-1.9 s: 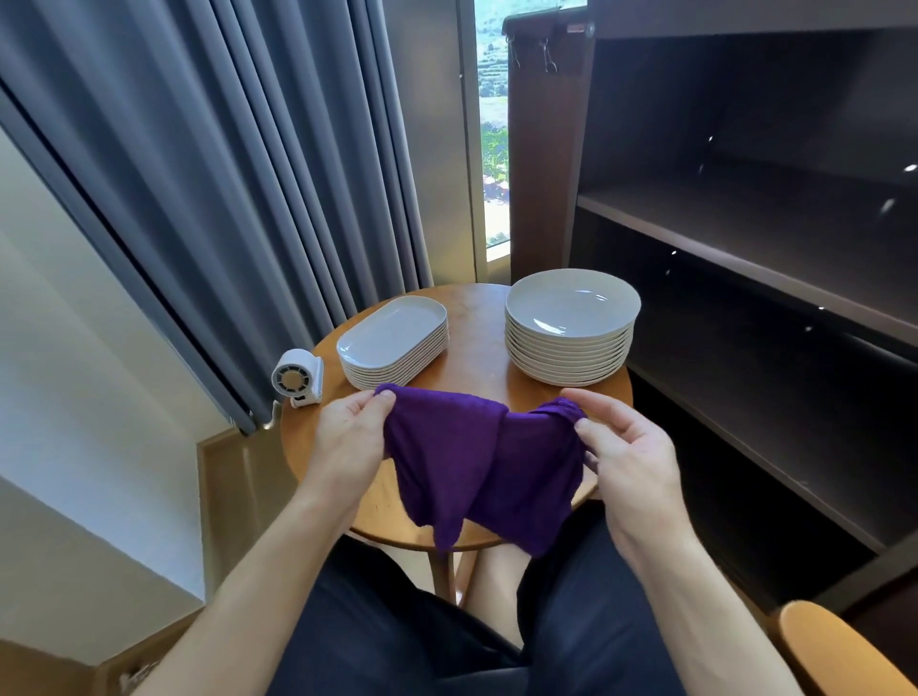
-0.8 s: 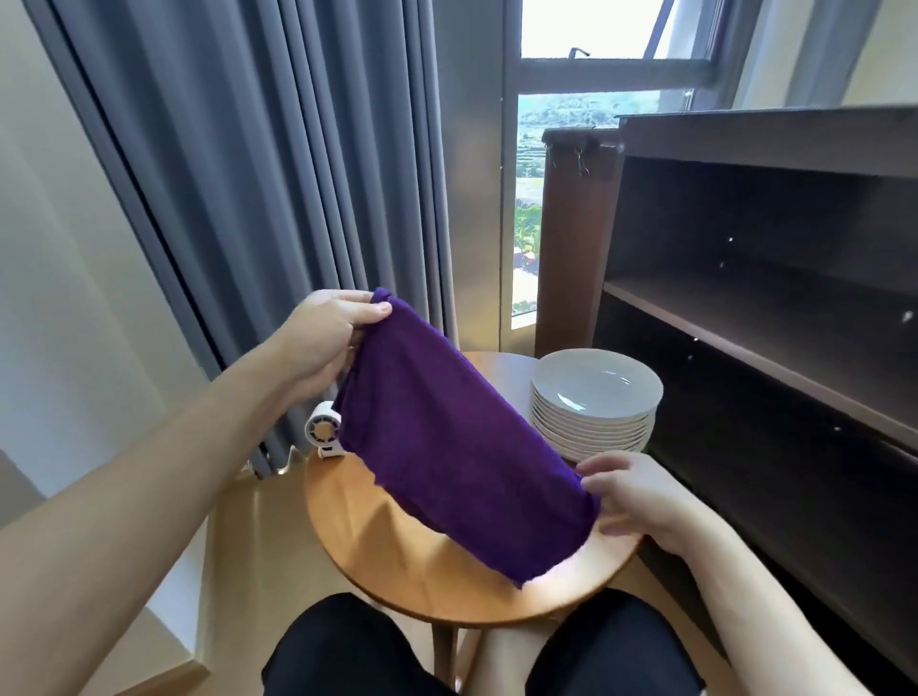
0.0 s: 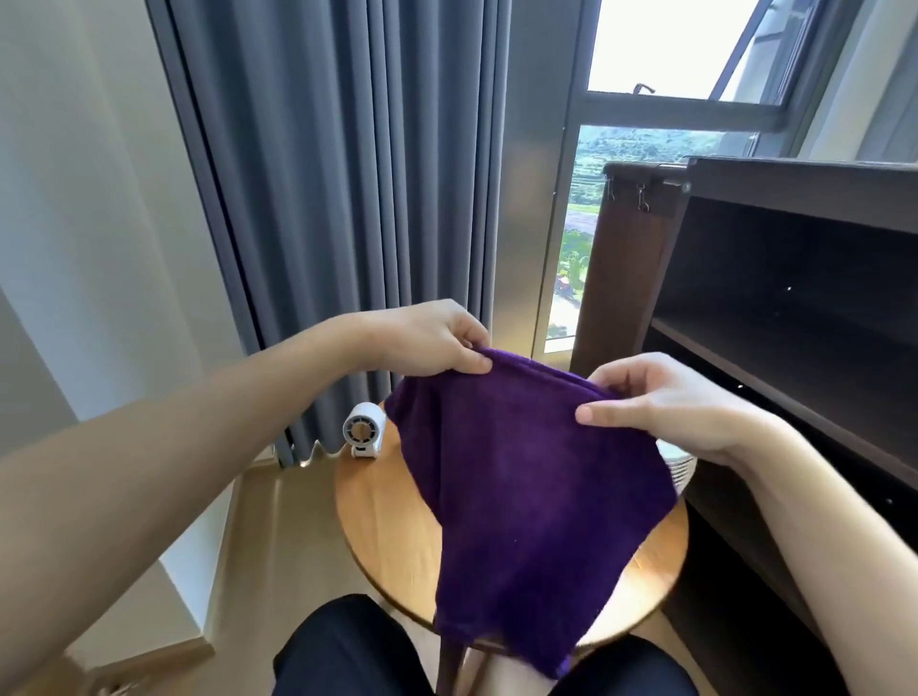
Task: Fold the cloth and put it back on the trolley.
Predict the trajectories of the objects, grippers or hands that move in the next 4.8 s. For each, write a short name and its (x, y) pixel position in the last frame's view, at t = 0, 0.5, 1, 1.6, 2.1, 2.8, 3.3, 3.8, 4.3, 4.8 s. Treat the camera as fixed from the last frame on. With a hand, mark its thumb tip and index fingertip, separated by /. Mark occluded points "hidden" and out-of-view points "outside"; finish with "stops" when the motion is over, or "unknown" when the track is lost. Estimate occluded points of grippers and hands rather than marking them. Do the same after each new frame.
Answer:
purple cloth: (524, 495) (523, 449) (566, 431) (542, 401) (529, 448) (553, 445) (571, 460) (597, 538) (613, 532) (550, 527)
left hand: (488, 363)/(482, 381) (445, 388)/(442, 367) (467, 333)/(447, 326) (472, 270)/(451, 276) (536, 282)/(554, 304) (548, 314)/(585, 315) (523, 346)/(553, 343) (506, 423)/(515, 427) (520, 435)/(559, 466) (547, 501)/(538, 450)
right hand: (577, 412)/(570, 413) (610, 344)/(604, 356) (665, 322)/(672, 334) (697, 319)/(695, 331) (640, 329)/(602, 300) (586, 383)/(591, 334) (656, 350)/(636, 345) (592, 461)/(578, 441) (627, 468)/(606, 449) (607, 539)/(610, 522)

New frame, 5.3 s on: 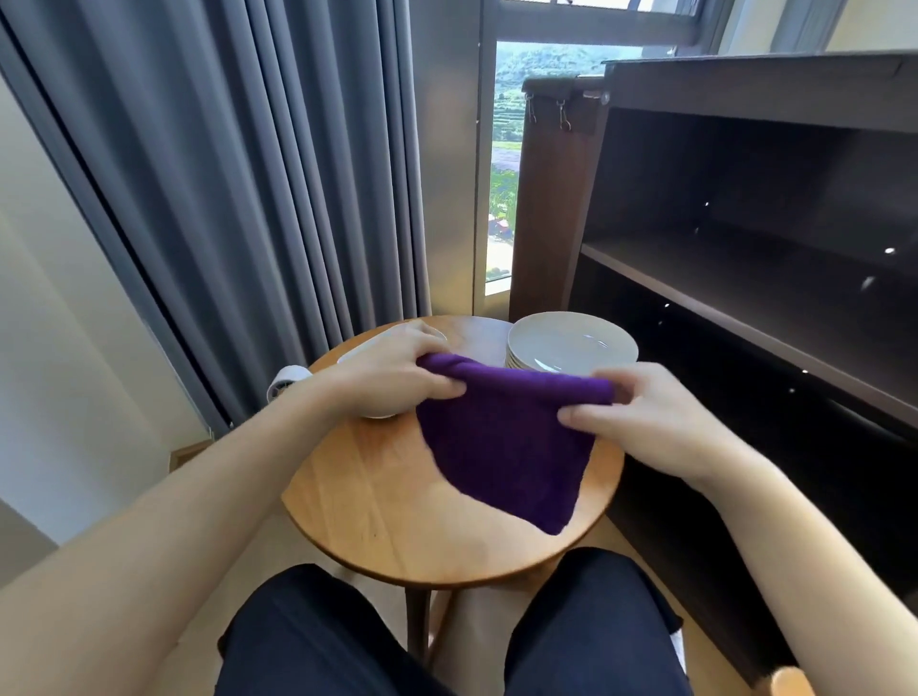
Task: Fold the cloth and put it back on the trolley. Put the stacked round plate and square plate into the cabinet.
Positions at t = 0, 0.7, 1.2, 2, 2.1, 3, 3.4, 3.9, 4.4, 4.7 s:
purple cloth: (509, 433) (553, 487) (584, 471) (813, 193) (829, 159) (874, 137) stops
stack of round white plates: (572, 347) (572, 347) (572, 347) (572, 347) (572, 347) (572, 347) (572, 347) (572, 361) (568, 365) (579, 371)
left hand: (469, 385)/(462, 386) (528, 442)/(534, 395) (585, 403)/(591, 371) (792, 24)/outside outside (727, 65)/(740, 58) (536, 274)/(547, 266) (532, 341)/(490, 364) (529, 355)/(527, 364) (535, 355)/(535, 360)
right hand: (562, 412)/(555, 404) (602, 414)/(576, 419) (638, 428)/(626, 407) outside outside outside (685, 202)/(667, 183) (595, 358)/(601, 372) (601, 367)/(605, 376) (612, 379)/(615, 386)

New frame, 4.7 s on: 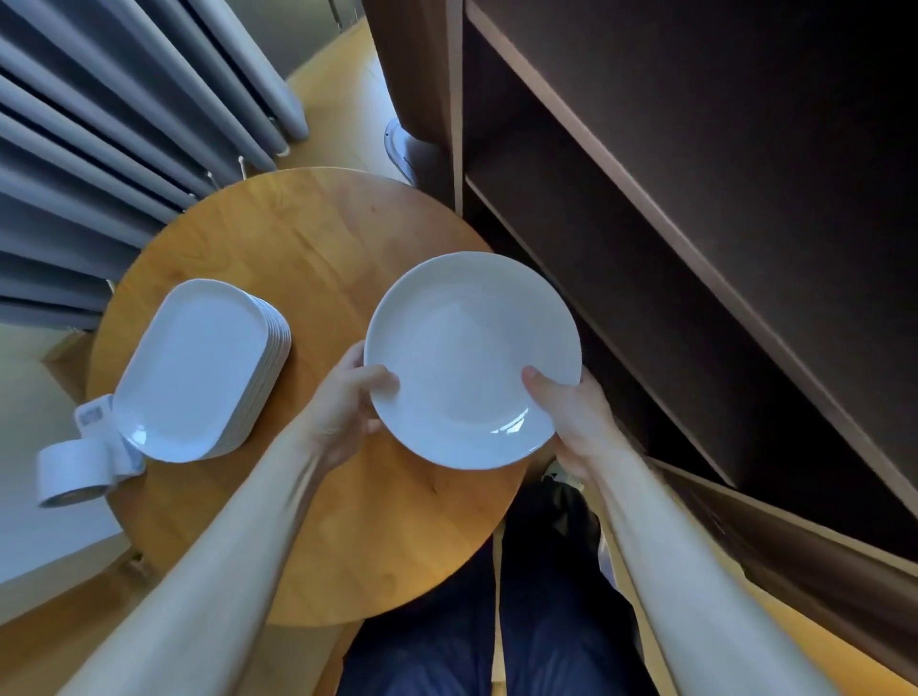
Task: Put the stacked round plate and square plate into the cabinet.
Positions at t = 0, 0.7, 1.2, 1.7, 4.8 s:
stack of round white plates: (472, 360) (855, 345) outside outside outside
stack of white rounded rectangular plates: (199, 370) (199, 370) (199, 370) hidden (681, 241)
left hand: (397, 388)/(407, 339) (662, 326)/(666, 260) outside/(909, 255) outside (622, 82)/(658, 45)
right hand: (519, 372)/(528, 348) outside outside outside (636, 349)/(631, 340)

